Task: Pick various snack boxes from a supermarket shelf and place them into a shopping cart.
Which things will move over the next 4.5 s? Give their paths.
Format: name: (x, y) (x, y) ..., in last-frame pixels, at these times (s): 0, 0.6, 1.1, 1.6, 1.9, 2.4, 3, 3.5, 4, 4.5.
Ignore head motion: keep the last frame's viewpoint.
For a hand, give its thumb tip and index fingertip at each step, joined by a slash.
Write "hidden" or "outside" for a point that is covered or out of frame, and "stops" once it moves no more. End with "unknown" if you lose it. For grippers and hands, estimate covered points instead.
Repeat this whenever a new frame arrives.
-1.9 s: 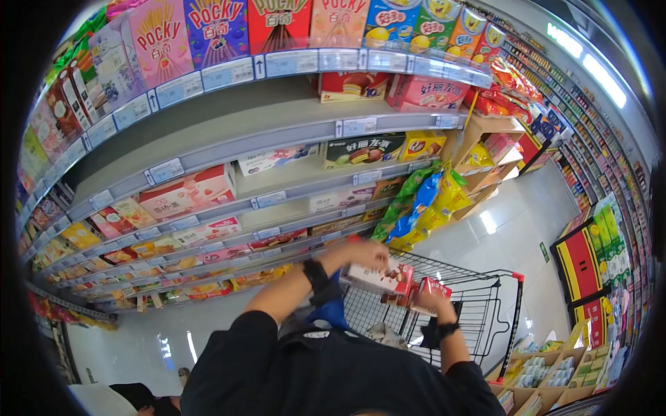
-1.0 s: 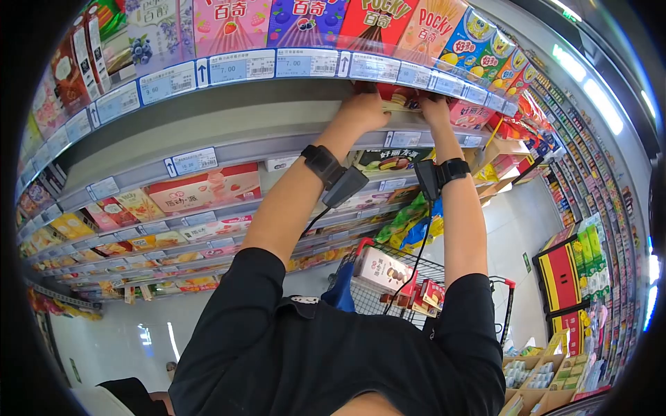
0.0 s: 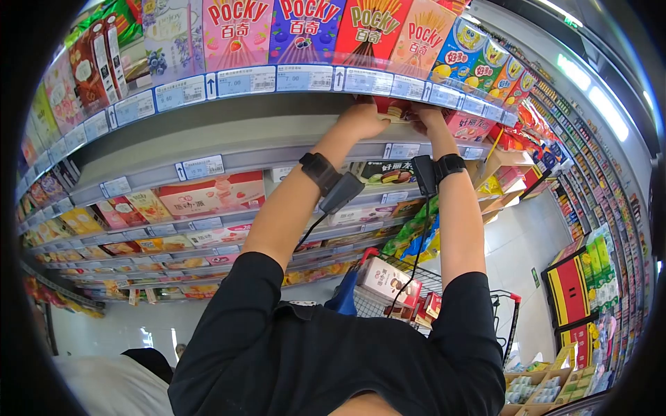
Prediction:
red Orion choco pie box: (392, 108) (374, 112) (382, 116) (398, 209) (392, 275) (377, 346) (370, 391) (432, 354) (440, 305) (442, 302)
left hand: (387, 123)/(371, 106) (363, 115)/(342, 99) (370, 142)/(349, 109) (396, 263)/(374, 235) (383, 305)/(380, 278) (363, 370)/(348, 352) (374, 411)/(364, 391) (439, 361)/(431, 342) (450, 310)/(443, 295) (446, 314)/(439, 293)
right hand: (409, 100)/(412, 102) (404, 107)/(409, 98) (400, 127)/(415, 101) (429, 217)/(448, 198) (410, 285)/(419, 270) (391, 363)/(402, 352) (389, 393)/(381, 395) (460, 357)/(454, 352) (459, 309)/(459, 309) (457, 316)/(465, 307)

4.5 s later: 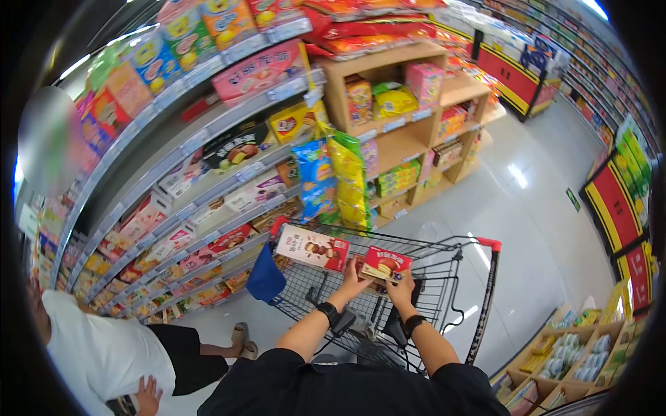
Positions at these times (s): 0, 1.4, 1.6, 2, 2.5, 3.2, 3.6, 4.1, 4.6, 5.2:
red Orion choco pie box: (200, 107) (200, 107) (200, 107) (200, 107) (200, 107) (195, 114) (175, 128) (167, 128) (169, 188) (270, 315)
left hand: (370, 281)/(354, 256) (72, 330)/(83, 338) (79, 339)/(77, 338) (57, 275)/(53, 285) (147, 164)/(153, 160) (160, 140)/(153, 135) (164, 141)/(158, 140) (146, 142)/(139, 139) (153, 214)/(154, 206) (248, 324)/(246, 314)
right hand: (389, 281)/(403, 268) (273, 282)/(277, 276) (273, 281)/(275, 273) (273, 275)/(279, 268) (189, 159)/(186, 157) (189, 107)/(194, 99) (169, 116)/(177, 108) (173, 116)/(183, 107) (160, 191)/(167, 164) (276, 327)/(281, 320)

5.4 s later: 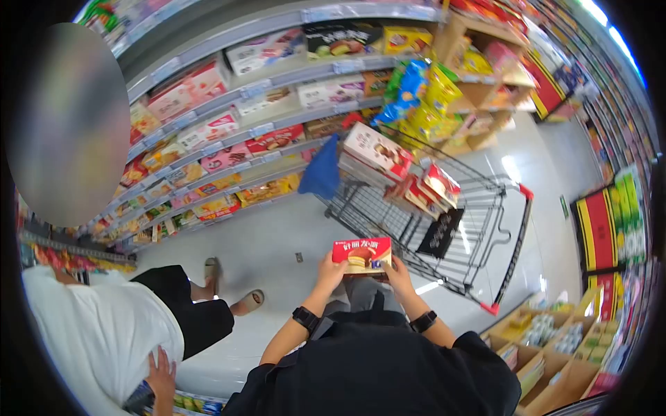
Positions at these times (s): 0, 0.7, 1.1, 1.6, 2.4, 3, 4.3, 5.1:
red Orion choco pie box: (362, 256) (445, 188) (449, 187) (444, 181) stops
left hand: (346, 260)/(337, 251) (439, 186)/(433, 176) (442, 195)/(432, 177) (390, 224)/(382, 216) (387, 245)/(389, 229) (379, 232)/(380, 221) outside outside
right hand: (384, 261)/(383, 255) (462, 199)/(460, 197) (460, 203)/(470, 195) (460, 211)/(467, 202) (401, 257)/(397, 246) (423, 260)/(411, 251) outside outside

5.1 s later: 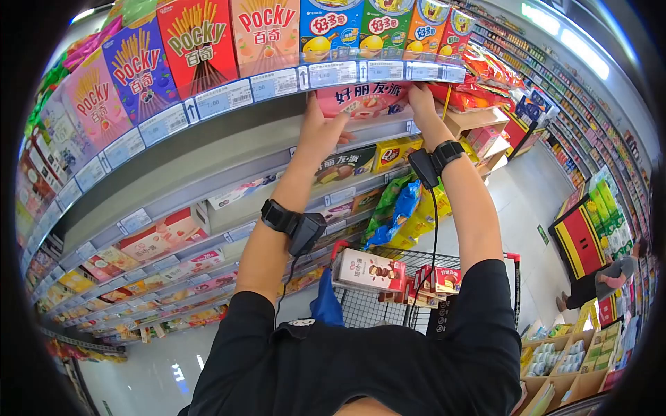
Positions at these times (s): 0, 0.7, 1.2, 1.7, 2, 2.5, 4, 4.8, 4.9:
pink Orion strawberry pie box: (363, 101) (294, 112) (291, 114) (285, 115) (291, 125) (346, 174) (358, 299) (371, 295) (362, 292)
left hand: (345, 114)/(323, 91) (252, 124)/(228, 115) (255, 127)/(229, 110) (260, 141)/(233, 126) (264, 149)/(233, 131) (321, 226)/(278, 193) (344, 281)/(341, 281) (367, 286)/(363, 292) (374, 279)/(367, 285)
right hand: (409, 86)/(408, 81) (352, 76)/(347, 76) (352, 81)/(344, 75) (347, 89)/(350, 83) (358, 93)/(357, 94) (445, 153)/(437, 127) (385, 287)/(381, 288) (384, 290)/(381, 294) (391, 282)/(389, 285)

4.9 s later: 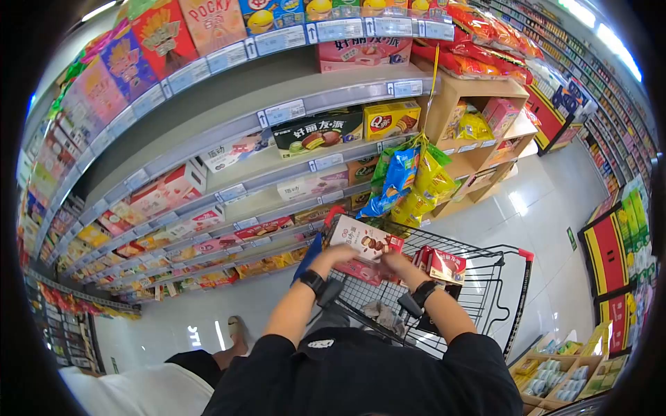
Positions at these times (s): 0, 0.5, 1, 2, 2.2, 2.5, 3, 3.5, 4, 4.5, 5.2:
pink Orion strawberry pie box: (365, 53) (365, 53) (356, 57) (323, 62) (305, 62) (296, 71) (294, 89) (332, 174) (405, 278) (376, 288) (357, 287)
left hand: (358, 253)/(353, 259) (306, 89)/(310, 79) (311, 68)/(293, 59) (289, 65)/(273, 62) (270, 74)/(250, 70) (263, 91)/(240, 78) (254, 117)/(213, 96) (261, 206)/(196, 179) (376, 263)/(341, 252) (359, 274)/(338, 269) (345, 280)/(330, 273)
right hand: (376, 259)/(376, 263) (406, 70)/(406, 62) (393, 40)/(400, 32) (372, 39)/(374, 39) (360, 45)/(364, 51) (347, 52)/(351, 57) (358, 61)/(359, 59) (449, 138)/(429, 133) (454, 275)/(448, 272) (414, 290)/(412, 287) (387, 289)/(379, 292)

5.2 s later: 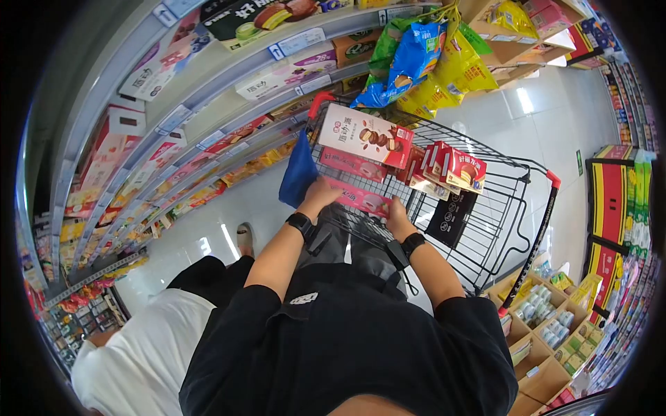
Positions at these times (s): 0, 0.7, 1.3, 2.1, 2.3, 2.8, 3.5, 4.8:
pink Orion strawberry pie box: (357, 198) (349, 180) (348, 179) (353, 201) stops
white and red chocolate pie box: (365, 135) (365, 135) (365, 135) (365, 135) (365, 135) (365, 135) (365, 135) (360, 173)
left hand: (342, 190)/(323, 181) (337, 171)/(333, 165) (333, 174)/(325, 168) (367, 229)/(359, 217) (366, 232)/(358, 225) (364, 249)/(352, 244) (342, 199)/(335, 189) (331, 174)/(308, 161)
right hand: (392, 195)/(383, 198) (379, 178)/(370, 177) (377, 177)/(368, 177) (378, 243)/(378, 239) (380, 251)/(376, 244) (381, 276)/(375, 259) (388, 189)/(393, 180) (390, 187)/(391, 184)

